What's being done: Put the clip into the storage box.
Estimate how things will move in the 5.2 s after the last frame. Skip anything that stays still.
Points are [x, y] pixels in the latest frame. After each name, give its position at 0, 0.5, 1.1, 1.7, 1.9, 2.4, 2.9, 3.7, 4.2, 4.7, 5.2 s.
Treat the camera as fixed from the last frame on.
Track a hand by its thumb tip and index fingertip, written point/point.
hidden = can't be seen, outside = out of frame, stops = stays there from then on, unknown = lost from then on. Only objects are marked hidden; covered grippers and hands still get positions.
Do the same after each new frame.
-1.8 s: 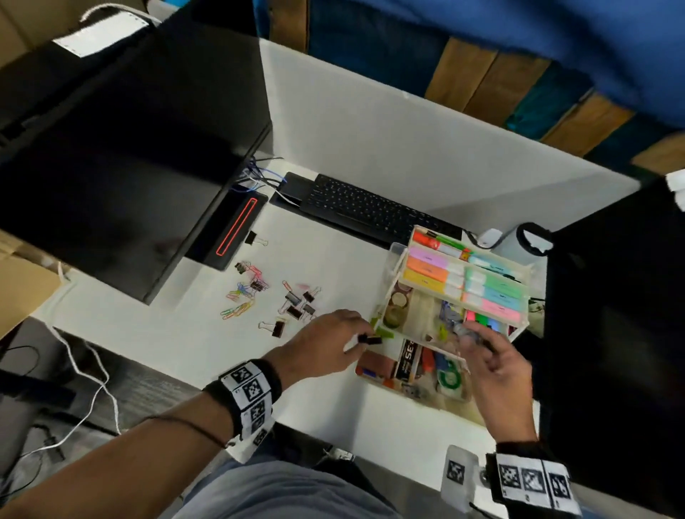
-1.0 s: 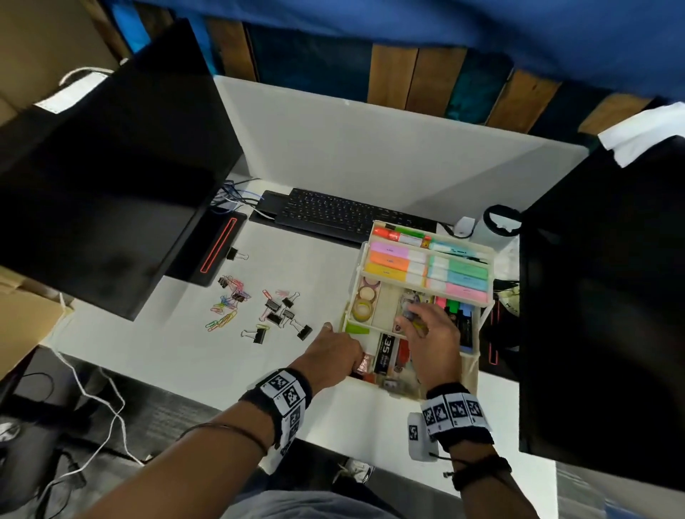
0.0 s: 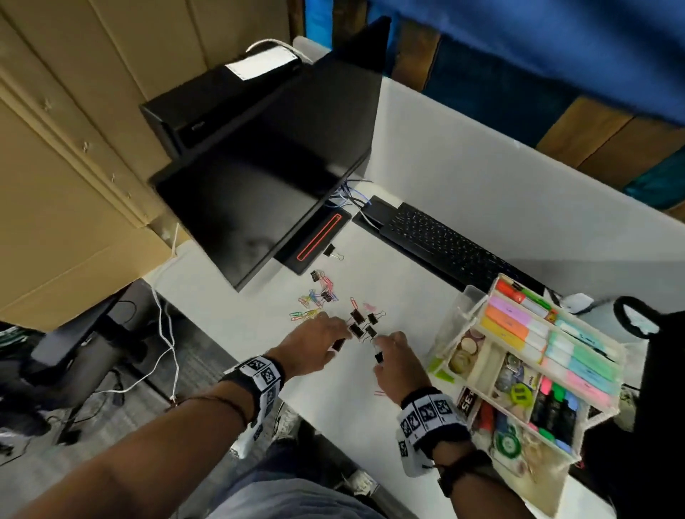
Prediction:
black binder clip: [356, 331] [356, 331] [355, 333] [351, 352] [346, 354] [341, 357] [440, 407] hidden hidden hidden hidden
black binder clip: [370, 332] [370, 332] [367, 328] [372, 333] [372, 338] [438, 389] [537, 464] hidden hidden hidden hidden
left hand: [332, 354]/[349, 338] [335, 349]/[338, 350] [354, 340]/[354, 322] [352, 355]/[354, 332] [350, 360]/[352, 338] [347, 375]/[346, 354] [442, 429]/[450, 411] [528, 493]/[522, 488] [506, 473]/[526, 482] [356, 354]/[373, 350] [303, 311]/[318, 288]
right hand: [382, 366]/[374, 343] [384, 362]/[374, 355] [375, 331]/[383, 336] [368, 333]/[378, 336] [365, 342]/[377, 341] [361, 353]/[375, 361] [525, 457]/[522, 464] [549, 506]/[541, 498] [545, 484]/[549, 500] [424, 330]/[422, 336] [373, 338]/[368, 317]

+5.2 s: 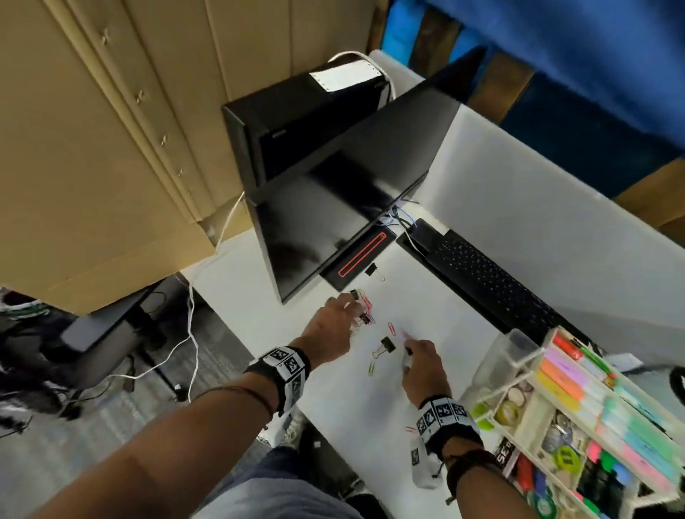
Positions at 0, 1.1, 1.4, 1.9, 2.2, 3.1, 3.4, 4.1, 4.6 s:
black binder clip: [371, 269] [367, 276] [361, 344] [366, 332] [365, 330] [390, 334] [466, 401] [556, 518] hidden
black binder clip: hidden [393, 368] hidden hidden hidden [417, 381] hidden hidden hidden
black binder clip: [387, 345] [382, 351] [383, 352] [390, 360] [392, 364] [428, 366] [527, 460] hidden hidden
left hand: [342, 332]/[359, 309] [359, 309]/[372, 290] [353, 336]/[369, 323] [369, 342]/[372, 326] [365, 342]/[374, 327] [402, 351]/[401, 333] [480, 429]/[483, 403] outside outside
right hand: [410, 370]/[405, 346] [389, 374]/[390, 351] [383, 361]/[379, 342] [390, 368]/[388, 358] [394, 370]/[389, 362] [422, 369]/[427, 368] [514, 469]/[529, 466] outside outside

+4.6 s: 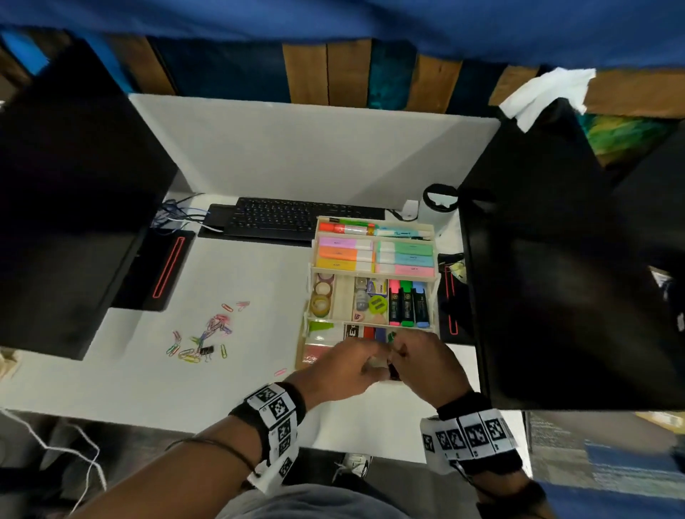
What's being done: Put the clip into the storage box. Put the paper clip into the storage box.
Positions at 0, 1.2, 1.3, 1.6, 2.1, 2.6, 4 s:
small black binder clip: [207, 350] [206, 347] [213, 341] [249, 341] [294, 346] [379, 353] hidden
bunch of colored paper clips: [209, 334] [209, 334] [205, 331] [235, 325] hidden hidden [253, 370]
left hand: [384, 372]/[393, 363] [200, 374]/[168, 322] [207, 366]/[176, 316] [240, 354]/[225, 299] [268, 365]/[267, 317] [283, 384]/[285, 345] [247, 394]/[240, 342]
right hand: [395, 354]/[401, 363] [206, 344]/[207, 353] [215, 340]/[213, 348] [253, 341]/[246, 343] [301, 348]/[292, 351] [385, 357]/[379, 355] [252, 392]/[270, 349]

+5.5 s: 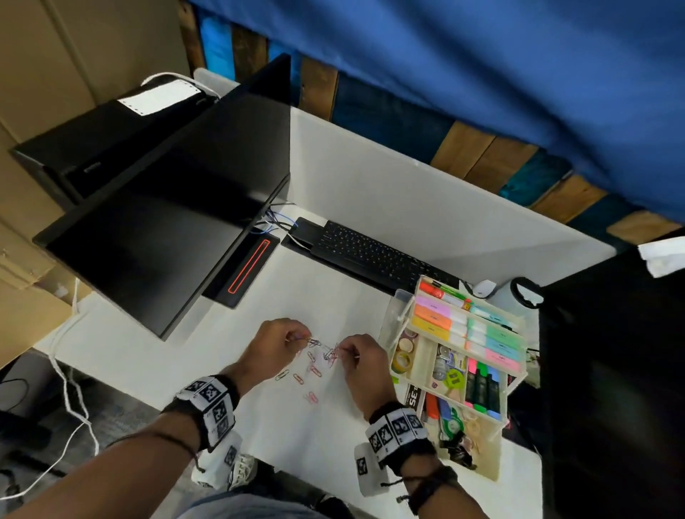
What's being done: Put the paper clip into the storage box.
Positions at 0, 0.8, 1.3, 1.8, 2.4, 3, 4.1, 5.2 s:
bunch of colored paper clips: [323, 350] [378, 347] [436, 342] [439, 336] [424, 360] stops
left hand: [302, 343]/[308, 342] [388, 350]/[400, 343] [458, 347]/[468, 340] [458, 341]/[464, 337] [435, 345]/[442, 344] [425, 351]/[438, 350] [293, 376]/[295, 360] [304, 366]/[309, 357]
right hand: [346, 352]/[341, 350] [425, 365]/[428, 362] [451, 382]/[449, 376] [468, 401]/[465, 393] [462, 399]/[460, 389] [451, 394]/[448, 388] [309, 366]/[308, 358] [323, 360]/[320, 367]

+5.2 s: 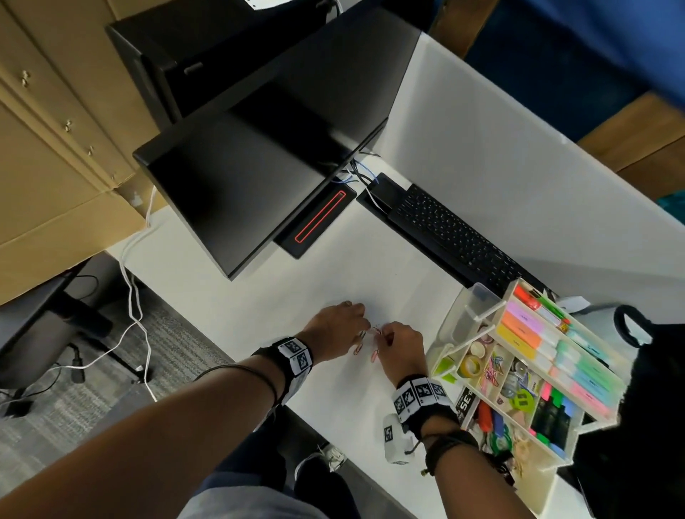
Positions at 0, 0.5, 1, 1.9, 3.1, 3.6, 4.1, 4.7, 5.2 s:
red paper clip: hidden [392, 354] [392, 354] [392, 354] [392, 354] [392, 354] [392, 354] [358, 324] [357, 338]
green paper clip: hidden hidden [414, 371] hidden hidden hidden [387, 342] [382, 347] hidden
left hand: [359, 337]/[364, 329] [367, 340]/[362, 328] [367, 334]/[353, 336] [480, 367]/[486, 372] [342, 334]/[343, 337] [330, 337]/[338, 337] [317, 336]/[333, 327] [356, 331]/[355, 315] [354, 333]/[347, 332]
right hand: [380, 336]/[376, 343] [427, 356]/[425, 356] [524, 396]/[526, 394] [509, 398]/[507, 393] [384, 354]/[408, 337] [374, 355]/[403, 344] [390, 352]/[399, 328] [386, 359]/[382, 351] [378, 355]/[380, 360]

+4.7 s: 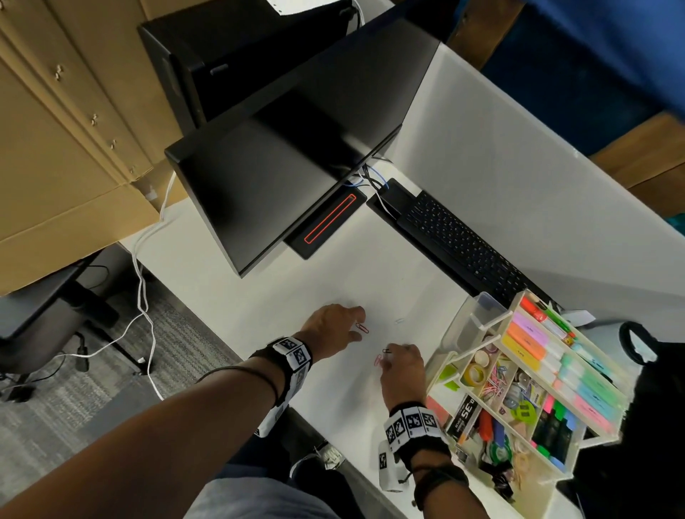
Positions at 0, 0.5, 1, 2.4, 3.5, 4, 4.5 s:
red paper clip: [362, 327] [357, 340] [345, 338] hidden hidden hidden hidden
green paper clip: [385, 351] hidden hidden [419, 379] [388, 354] [400, 335] [390, 332]
left hand: [360, 334]/[360, 318] [358, 336]/[351, 334] [352, 347]/[343, 355] [505, 408]/[515, 396] [369, 353]/[368, 339] [363, 353]/[359, 349] [361, 354]/[357, 352]
right hand: [389, 363]/[385, 355] [381, 358]/[382, 364] [380, 356]/[387, 357] [510, 409]/[510, 409] [386, 357]/[389, 358] [414, 332]/[408, 309] [402, 332]/[391, 331]

